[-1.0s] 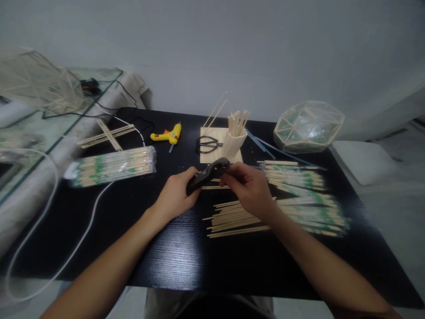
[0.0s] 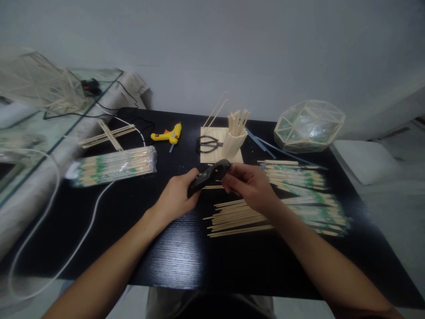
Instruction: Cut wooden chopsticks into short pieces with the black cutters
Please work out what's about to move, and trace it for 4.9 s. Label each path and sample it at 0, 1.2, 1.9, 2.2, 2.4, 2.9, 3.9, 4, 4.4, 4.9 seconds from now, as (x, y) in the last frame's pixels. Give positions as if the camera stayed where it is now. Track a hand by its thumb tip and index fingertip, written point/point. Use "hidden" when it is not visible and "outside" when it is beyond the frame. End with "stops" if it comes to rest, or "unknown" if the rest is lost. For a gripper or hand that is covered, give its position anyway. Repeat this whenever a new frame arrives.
left hand: (199, 187)/(195, 190) (202, 185)/(206, 183) (198, 186)/(197, 189) (198, 185)/(196, 188) (198, 185)/(195, 188) (198, 186)/(196, 187) (200, 188)/(198, 190) (199, 188)/(198, 188) (194, 185)/(195, 182) (194, 186)/(195, 182)
right hand: (220, 174)/(224, 186) (220, 175)/(226, 190) (220, 176)/(226, 191) (220, 175)/(223, 187) (219, 174)/(223, 186) (223, 177)/(223, 160) (226, 178)/(219, 176) (227, 179)/(219, 176) (221, 184)/(217, 179) (219, 184)/(217, 182)

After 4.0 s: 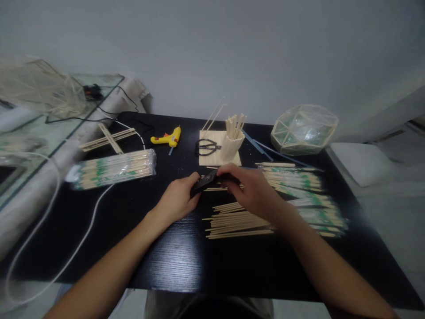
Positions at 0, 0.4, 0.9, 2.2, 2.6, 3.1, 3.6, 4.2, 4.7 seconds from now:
black cutters: (208, 180) (207, 178) (208, 177) (204, 175) (197, 166) (182, 156) (186, 159) (187, 159) (181, 155)
wooden chopstick: hidden hidden hidden hidden (246, 171) (212, 183) (213, 189) (214, 190) (214, 177)
left hand: (198, 190)/(197, 190) (194, 188)/(195, 185) (193, 189)/(195, 184) (194, 186)/(194, 183) (198, 176)/(194, 181) (189, 168)/(188, 172) (191, 169)/(190, 174) (192, 170)/(190, 174) (187, 167)/(186, 169)
right hand: (225, 181)/(218, 178) (219, 186)/(216, 181) (217, 186)/(216, 184) (314, 132)/(308, 132) (269, 135)/(248, 168) (225, 180)/(221, 182) (225, 187)/(225, 190) (226, 188)/(224, 191) (229, 181)/(228, 185)

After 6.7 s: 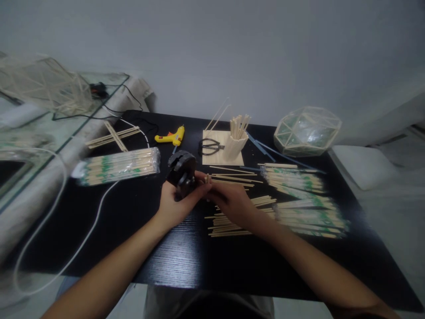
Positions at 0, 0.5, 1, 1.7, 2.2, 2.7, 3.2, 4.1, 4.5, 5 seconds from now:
black cutters: (181, 173) (186, 174) (188, 176) (189, 176) (179, 162) (206, 174) (202, 173) (199, 175) (200, 178) (183, 168)
left hand: (210, 184)/(207, 181) (212, 185)/(209, 183) (212, 186)/(208, 184) (212, 187)/(208, 184) (190, 177)/(188, 171) (212, 186)/(207, 182) (213, 189)/(209, 186) (214, 185)/(211, 183) (214, 188)/(211, 186) (186, 181)/(188, 170)

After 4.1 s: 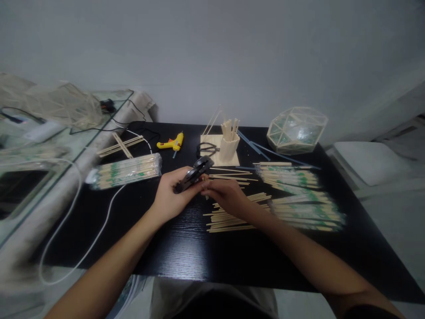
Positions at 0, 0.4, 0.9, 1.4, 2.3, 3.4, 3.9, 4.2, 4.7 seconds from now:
black cutters: (194, 174) (195, 176) (180, 168) (182, 178) (189, 180) (184, 155) (184, 162) (195, 168) (201, 173)
wooden chopstick: (206, 188) (206, 189) (206, 187) (206, 189) (206, 190) (226, 179) (221, 188) hidden hidden
wooden chopstick: (206, 183) (207, 185) (206, 184) (206, 185) (206, 186) (215, 158) (221, 171) (230, 187) (228, 185)
left hand: (207, 182)/(205, 181) (207, 185)/(205, 184) (182, 180)/(185, 170) (163, 185)/(174, 163) (163, 184)/(172, 176) (187, 164)/(183, 168) (190, 170)/(184, 179) (193, 174)/(191, 188) (198, 178)/(194, 188)
right hand: (202, 192)/(199, 193) (205, 188)/(203, 191) (201, 189)/(200, 192) (201, 189)/(202, 194) (205, 185)/(207, 194) (228, 176)/(231, 180) (218, 181)/(219, 184) (214, 185)/(212, 187) (216, 174)/(214, 179)

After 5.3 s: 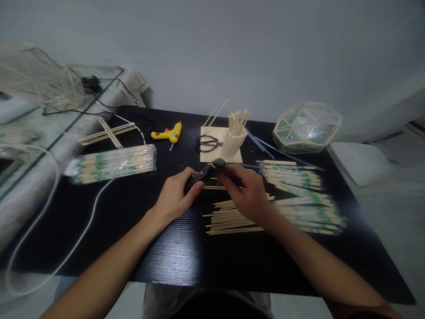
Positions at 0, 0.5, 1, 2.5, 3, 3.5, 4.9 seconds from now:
black cutters: (203, 173) (204, 176) (204, 175) (205, 177) (205, 176) (204, 177) (203, 182)
wooden chopstick: (222, 176) (220, 174) (220, 174) (221, 177) (220, 176) (220, 177) (232, 200)
left hand: (202, 181)/(197, 183) (205, 184)/(199, 186) (205, 184)/(199, 186) (204, 187)/(192, 193) (203, 184)/(191, 192) (203, 184)/(193, 189) (203, 189)/(199, 187)
right hand: (220, 175)/(216, 174) (222, 176)/(222, 183) (222, 176)/(222, 183) (219, 178)/(222, 188) (217, 175)/(222, 188) (219, 177)/(222, 191) (225, 181)/(217, 180)

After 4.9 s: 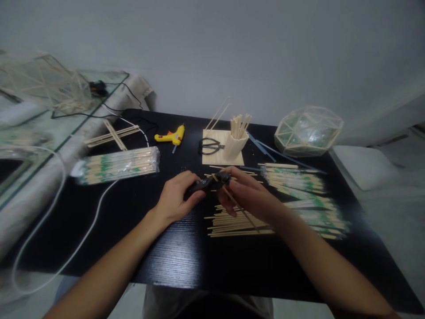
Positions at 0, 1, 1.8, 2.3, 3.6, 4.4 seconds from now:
black cutters: (205, 184) (208, 192) (208, 193) (211, 193) (205, 182) (205, 181)
wooden chopstick: (234, 202) (244, 223) (240, 227) (242, 219) (223, 182) (223, 182)
left hand: (206, 191)/(201, 189) (198, 193)/(208, 183) (193, 193)/(209, 181) (201, 196)/(199, 197) (201, 188)/(200, 184) (201, 188)/(200, 186)
right hand: (227, 183)/(219, 182) (223, 196)/(228, 197) (219, 194)/(225, 203) (236, 166)/(211, 179) (218, 181)/(221, 191) (219, 181)/(221, 191)

